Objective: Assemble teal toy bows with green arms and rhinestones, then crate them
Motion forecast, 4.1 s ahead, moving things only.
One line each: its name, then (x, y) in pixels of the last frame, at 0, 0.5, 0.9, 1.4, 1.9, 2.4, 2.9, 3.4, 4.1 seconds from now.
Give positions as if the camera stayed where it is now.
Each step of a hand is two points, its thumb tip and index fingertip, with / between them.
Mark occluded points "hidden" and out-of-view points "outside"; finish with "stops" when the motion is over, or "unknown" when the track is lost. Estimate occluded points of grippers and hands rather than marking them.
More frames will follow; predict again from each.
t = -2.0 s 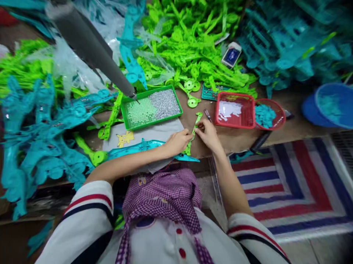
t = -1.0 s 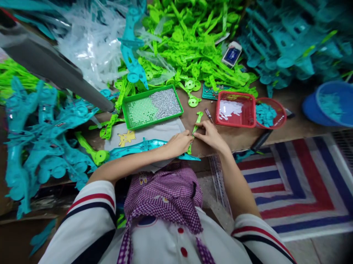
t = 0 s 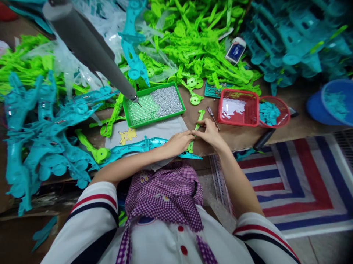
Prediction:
left hand: (191, 139)/(195, 141) (191, 140)/(195, 140) (188, 141)/(193, 140) (188, 140)/(193, 138) (191, 139)/(194, 142) (180, 143)/(187, 143) (173, 145)/(180, 144) (172, 146)/(179, 147) (165, 144)/(172, 148)
right hand: (192, 130)/(196, 124) (194, 133)/(195, 124) (195, 133)/(196, 125) (195, 132)/(195, 125) (196, 133)/(196, 125) (197, 132)/(195, 126) (186, 140)/(187, 143) (186, 143)/(182, 140) (179, 149)/(174, 148)

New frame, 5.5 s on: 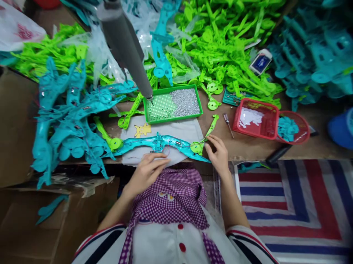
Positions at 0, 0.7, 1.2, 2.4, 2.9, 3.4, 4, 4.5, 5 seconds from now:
clear plastic strip: hidden hidden hidden hidden hidden hidden (183, 76) (206, 122) (208, 129)
left hand: (161, 165)/(169, 160) (202, 138)/(204, 138) (203, 138)/(204, 136) stops
right hand: (208, 144)/(206, 137) (222, 135)/(220, 126) (209, 75)/(206, 75) (263, 107)/(261, 107) (247, 108)/(243, 106) (216, 132)/(208, 129) (190, 75)/(192, 71) (213, 142)/(214, 143) (212, 137)/(213, 134)

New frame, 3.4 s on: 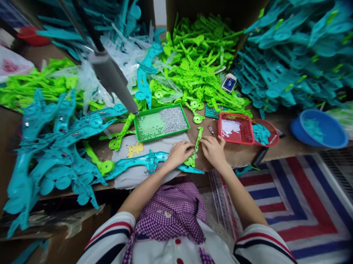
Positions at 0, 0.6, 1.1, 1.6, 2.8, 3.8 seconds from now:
clear plastic strip: hidden (168, 99) (194, 137) (197, 143) (199, 145) (198, 146)
left hand: (193, 150)/(195, 147) (194, 151)/(195, 147) (193, 151)/(195, 147) (193, 151)/(195, 147) (194, 152)/(196, 148) (198, 156)/(197, 147)
right hand: (204, 145)/(197, 143) (175, 98)/(177, 94) (203, 154)/(204, 155) (201, 149)/(203, 146) (197, 147)/(202, 147) (201, 137)/(200, 130)

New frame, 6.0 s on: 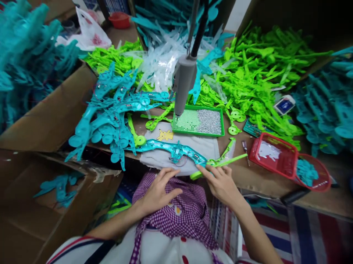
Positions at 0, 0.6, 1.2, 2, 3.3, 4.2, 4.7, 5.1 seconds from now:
grey hanging electric screwdriver: (184, 83) (184, 83) (184, 83) (184, 83) (190, 83) (214, 98) (233, 95) (294, 124)
green bow arm cover: (220, 165) (234, 158) (226, 154) (223, 155) (231, 144) (230, 144) (230, 145) (226, 153)
left hand: (182, 189)/(184, 169) (221, 165)/(227, 162) (219, 161)/(224, 158) (219, 164)/(218, 160) (214, 160)/(216, 157) (212, 161)/(214, 159) (215, 161)/(216, 160) (218, 161)/(218, 162)
right hand: (208, 174)/(198, 165) (241, 159)/(248, 146) (231, 149)/(230, 142) (230, 149)/(229, 142) (177, 86)/(179, 79) (205, 98)/(198, 101) (229, 96)/(217, 97) (290, 116)/(274, 120)

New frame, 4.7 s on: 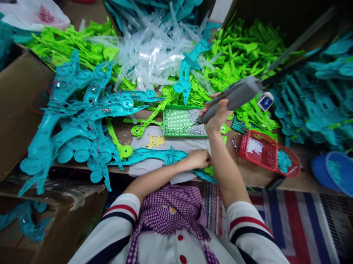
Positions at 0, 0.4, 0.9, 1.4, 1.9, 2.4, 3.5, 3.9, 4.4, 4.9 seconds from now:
grey hanging electric screwdriver: (231, 99) (287, 126) (273, 120) (274, 117) (221, 94) (218, 97) (284, 153) (276, 148) (272, 124) (216, 99)
green bow arm cover: (223, 145) (220, 153) (221, 154) (221, 152) (222, 144) (223, 145) (220, 154) (220, 152) (216, 157) (222, 145)
right hand: (228, 101)/(212, 100) (283, 119)/(265, 121) (266, 116)/(249, 119) (272, 117)/(254, 120) (211, 97)/(199, 98) (213, 99)/(200, 100) (275, 154)/(248, 146) (265, 151)/(247, 146) (257, 130)/(233, 124) (207, 99)/(200, 105)

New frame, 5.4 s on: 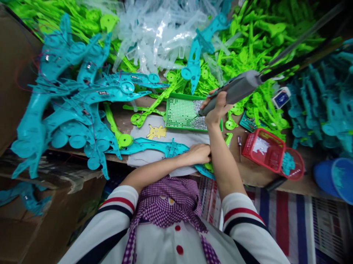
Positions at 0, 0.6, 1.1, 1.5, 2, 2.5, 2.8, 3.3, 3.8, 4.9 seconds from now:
grey hanging electric screwdriver: (232, 91) hidden hidden hidden hidden (286, 197) hidden hidden hidden hidden
green bow arm cover: (228, 142) (222, 149) (222, 150) (223, 151) (224, 154) stops
left hand: (209, 158)/(211, 155) (214, 158)/(210, 158) (214, 159)/(210, 158) (214, 159)/(211, 158) (212, 166)/(211, 161) (165, 161)/(166, 162) (174, 140)/(173, 141) (168, 154)/(176, 151) (183, 155)/(187, 157) (174, 153)/(173, 152)
right hand: (223, 90)/(209, 95) (347, 164)/(279, 134) (290, 191)/(246, 165) (265, 196)/(241, 172) (263, 172)/(250, 153) (227, 154)/(228, 143) (212, 158)/(231, 144) (174, 167)/(174, 161) (179, 166)/(175, 161) (193, 145)/(188, 142)

